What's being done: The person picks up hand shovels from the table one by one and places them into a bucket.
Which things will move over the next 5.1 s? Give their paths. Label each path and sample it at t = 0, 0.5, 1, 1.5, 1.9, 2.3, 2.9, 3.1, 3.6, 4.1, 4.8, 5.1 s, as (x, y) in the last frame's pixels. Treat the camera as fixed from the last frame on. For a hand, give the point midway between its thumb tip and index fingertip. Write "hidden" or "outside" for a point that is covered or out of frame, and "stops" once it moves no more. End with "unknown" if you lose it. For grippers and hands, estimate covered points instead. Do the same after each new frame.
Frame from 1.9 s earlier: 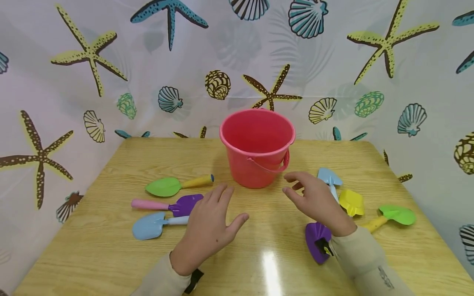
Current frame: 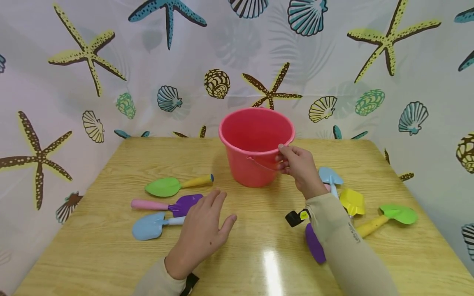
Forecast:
pink plastic bucket: (256, 148) (257, 147) (257, 148) (252, 159) (253, 163) stops
left hand: (233, 201) (229, 199) (229, 199) (224, 203) (225, 204) (225, 205) (228, 206) stops
right hand: (277, 149) (277, 149) (277, 149) (278, 158) (281, 166) (281, 168) (286, 169) (287, 172) (293, 178) (301, 180) (317, 189) (318, 188)

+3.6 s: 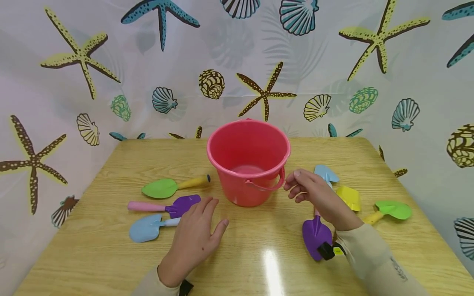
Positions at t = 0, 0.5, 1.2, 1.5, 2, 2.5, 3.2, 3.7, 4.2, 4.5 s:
pointed purple shovel with pink handle: (316, 224) (316, 224) (316, 224) (316, 224) (316, 224) (310, 220) (306, 219) (293, 213) (288, 213) (287, 212)
right hand: (288, 177) (296, 178) (312, 187) (313, 186) (314, 190) (311, 191) (314, 194) (313, 200) stops

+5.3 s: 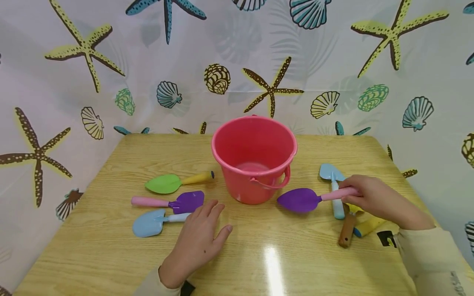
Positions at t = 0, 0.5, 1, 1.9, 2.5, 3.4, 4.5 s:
pointed purple shovel with pink handle: (317, 199) (334, 174) (342, 151) (313, 144) (300, 143) (296, 147) (283, 154)
right hand: (337, 194) (354, 177) (363, 160) (337, 150) (326, 148) (318, 141) (296, 133)

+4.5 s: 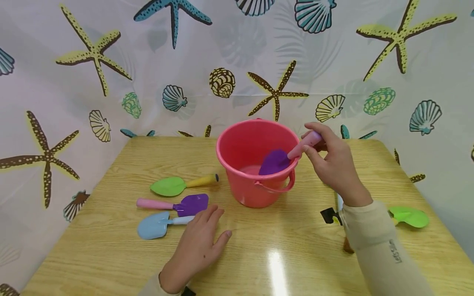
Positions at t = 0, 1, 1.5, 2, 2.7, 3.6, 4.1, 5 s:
right hand: (301, 136) (287, 148) (288, 147) (293, 146) (303, 144) (320, 150) (324, 173) (332, 194)

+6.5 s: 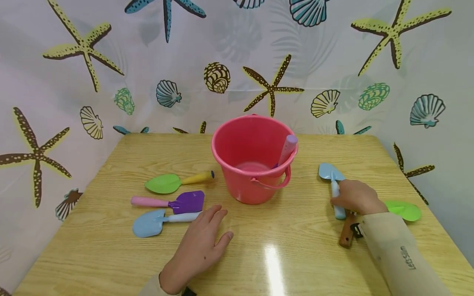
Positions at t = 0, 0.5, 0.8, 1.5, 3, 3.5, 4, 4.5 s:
light blue shovel: (335, 187) (328, 186) (331, 184) (331, 176) (331, 176) (340, 170) (339, 149) (341, 127)
right hand: (334, 198) (332, 199) (334, 195) (333, 179) (337, 181) (343, 175) (344, 157) (344, 142)

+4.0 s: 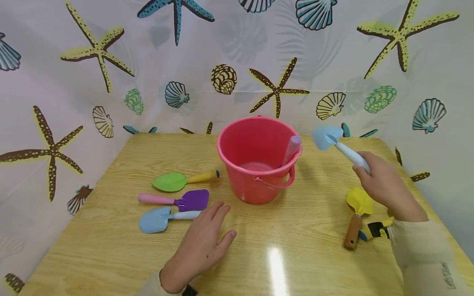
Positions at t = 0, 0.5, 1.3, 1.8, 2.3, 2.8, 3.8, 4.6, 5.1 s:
light blue shovel: (342, 148) (339, 128) (305, 135) (294, 143) (290, 147) (291, 152) (287, 155) (285, 157) (281, 161)
right hand: (349, 158) (349, 143) (322, 149) (313, 151) (305, 149) (300, 149) (295, 151) (290, 151) (289, 152)

